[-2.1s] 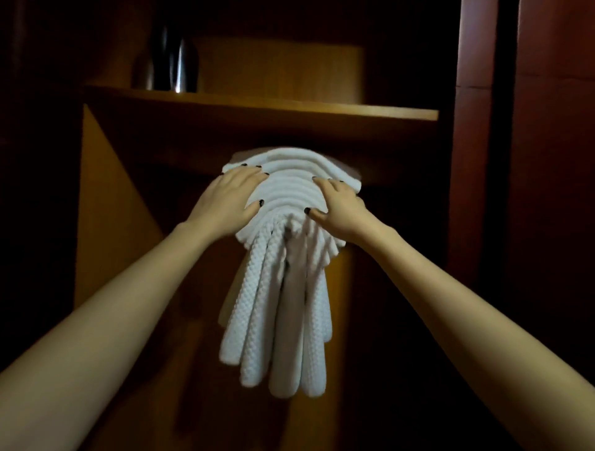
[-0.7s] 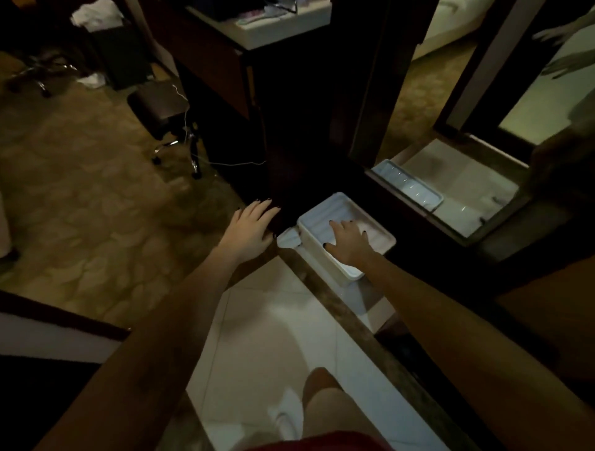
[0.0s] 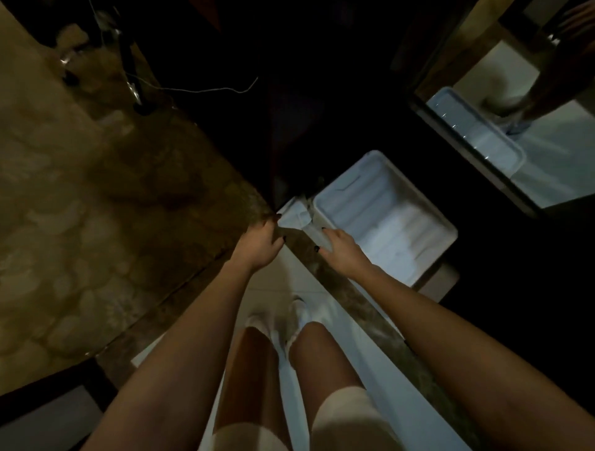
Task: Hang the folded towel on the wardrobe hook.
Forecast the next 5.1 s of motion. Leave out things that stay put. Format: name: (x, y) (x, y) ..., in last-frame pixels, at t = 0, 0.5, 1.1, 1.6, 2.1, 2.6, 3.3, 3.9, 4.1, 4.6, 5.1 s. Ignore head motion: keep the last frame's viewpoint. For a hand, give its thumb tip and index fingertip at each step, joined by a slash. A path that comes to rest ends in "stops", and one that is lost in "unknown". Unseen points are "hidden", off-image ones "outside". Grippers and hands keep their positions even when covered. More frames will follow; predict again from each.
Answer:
small white towel: (295, 215) (295, 215) (289, 216) (271, 227) (250, 218) outside hidden hidden hidden hidden hidden
left hand: (281, 235)/(275, 215) (281, 223)/(275, 217) (281, 224)/(281, 219) (268, 210)/(267, 206) (239, 175)/(234, 195) outside unknown
right hand: (319, 246)/(324, 227) (296, 227)/(297, 216) (290, 213)/(291, 210) (276, 197)/(284, 206) (285, 179)/(281, 197) outside unknown

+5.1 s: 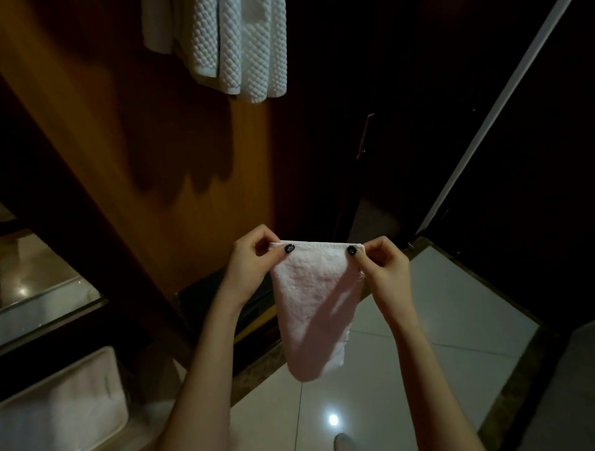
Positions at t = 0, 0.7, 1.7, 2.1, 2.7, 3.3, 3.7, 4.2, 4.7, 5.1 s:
small white towel: (315, 305) (361, 207) (345, 107) (337, 132) (366, 110) (365, 102) (353, 95) (324, 30) (314, 33) (325, 52)
left hand: (290, 245)/(283, 249) (327, 154)/(321, 156) (327, 12)/(325, 17) (329, 6)/(325, 9) outside outside outside outside outside outside
right hand: (351, 246)/(359, 257) (390, 152)/(387, 150) outside outside outside outside outside (346, 87)/(348, 96) (383, 89)/(391, 112) (407, 82)/(420, 102)

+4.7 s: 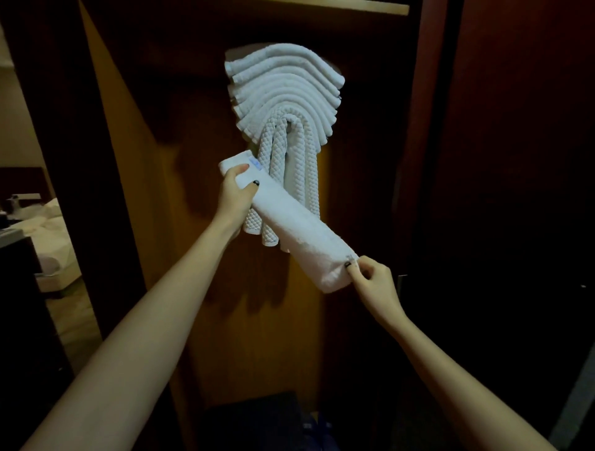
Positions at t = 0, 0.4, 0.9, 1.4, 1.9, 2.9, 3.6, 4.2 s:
small white towel: (289, 222) (296, 234) (286, 233) (294, 223) (295, 215) (298, 130) (284, 34) (282, 42)
left hand: (253, 184)/(246, 167) (253, 198)/(245, 182) (253, 184)/(251, 166) (269, 171)/(266, 147) (258, 192)/(244, 165) (230, 129)/(231, 111) (227, 37)/(226, 16) (230, 43)/(231, 47)
right hand: (350, 262)/(356, 282) (366, 260)/(372, 280) (337, 290)/(340, 298) (334, 288)/(339, 298) (367, 258)/(351, 253) (364, 139)/(359, 122) (343, 45)/(339, 29) (333, 53)/(326, 55)

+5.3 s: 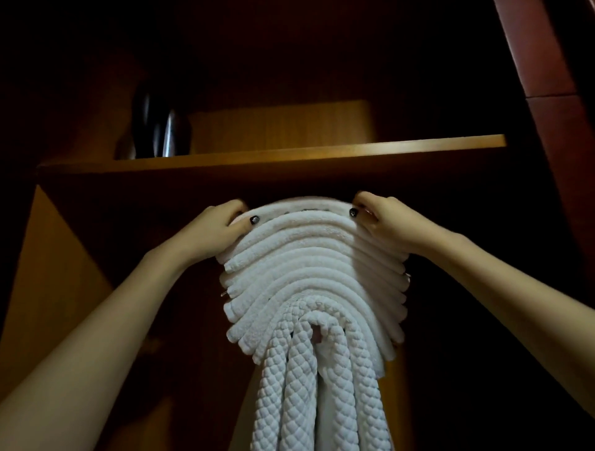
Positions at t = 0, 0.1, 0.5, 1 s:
small white towel: (303, 204) (309, 202) (313, 212) (313, 210)
left hand: (260, 215)/(254, 223) (282, 217)/(282, 210) (281, 213)/(275, 240) (292, 221)/(292, 219)
right hand: (349, 209)/(352, 215) (344, 211)/(338, 207) (349, 212)/(339, 209) (336, 225)/(337, 217)

